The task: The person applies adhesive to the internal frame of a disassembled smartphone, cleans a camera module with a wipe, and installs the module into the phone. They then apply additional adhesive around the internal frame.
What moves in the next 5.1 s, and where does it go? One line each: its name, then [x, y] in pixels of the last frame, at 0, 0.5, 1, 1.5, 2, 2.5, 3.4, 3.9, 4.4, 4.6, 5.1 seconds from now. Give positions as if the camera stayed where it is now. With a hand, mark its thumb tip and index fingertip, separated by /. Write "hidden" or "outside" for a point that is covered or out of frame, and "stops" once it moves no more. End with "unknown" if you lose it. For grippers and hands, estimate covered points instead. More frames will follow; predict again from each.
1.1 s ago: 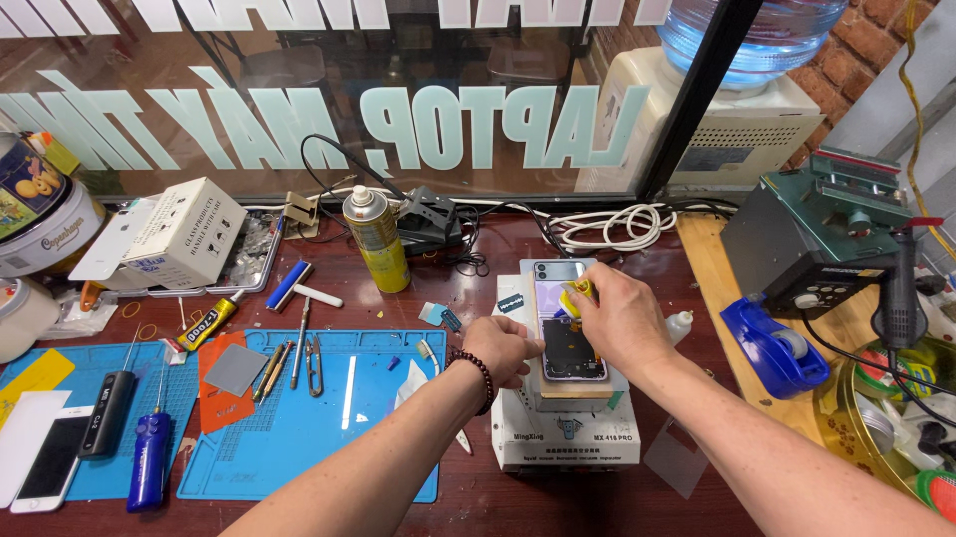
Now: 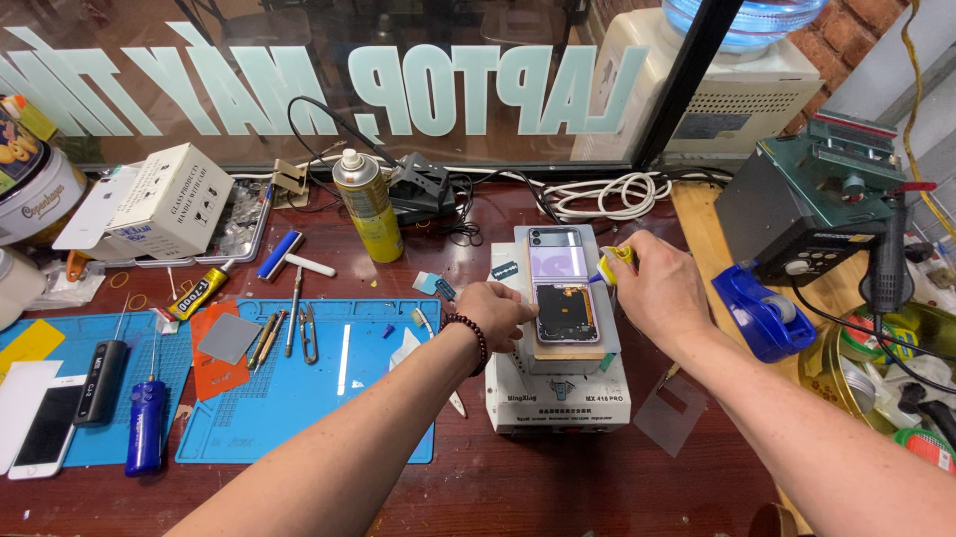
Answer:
yellow glue tube with blue nozzle: [612, 263] [611, 274] [614, 301] [613, 314] [573, 266] [557, 267] [567, 319] [595, 318] [620, 312] [688, 189] [533, 262]
left hand: [539, 309]/[524, 310] [538, 310]/[525, 311] [538, 311]/[525, 312] [537, 313]/[524, 312] [536, 313]/[525, 309] [549, 356]/[528, 284] [549, 359]/[529, 292] [548, 360]/[528, 292] [550, 360]/[528, 291] [548, 339]/[518, 286] [550, 244]/[556, 264]
right hand: [609, 256]/[626, 257] [612, 276]/[624, 267] [615, 304]/[628, 296] [609, 314]/[625, 306] [570, 263]/[584, 257] [553, 263]/[569, 259] [566, 319]/[575, 307] [593, 313]/[604, 304] [611, 304]/[623, 297] [689, 184]/[704, 190] [553, 269]/[537, 268]

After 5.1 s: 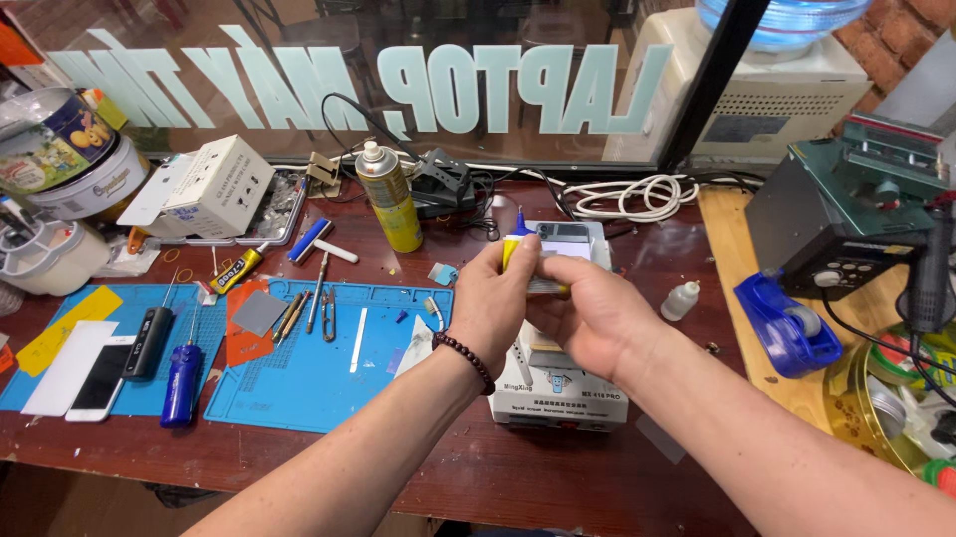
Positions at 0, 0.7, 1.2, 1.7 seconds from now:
yellow glue tube with blue nozzle: [521, 254] [338, 260] [330, 260] [389, 231]
small blue glue cap: [400, 316] [384, 307] [401, 250] [426, 168]
left hand: [536, 236]/[545, 256] [338, 252]/[349, 257] [332, 255]/[343, 261] [392, 227]/[403, 223]
right hand: [541, 261]/[528, 260] [397, 309]/[387, 300] [399, 242]/[404, 230] [433, 160]/[436, 154]

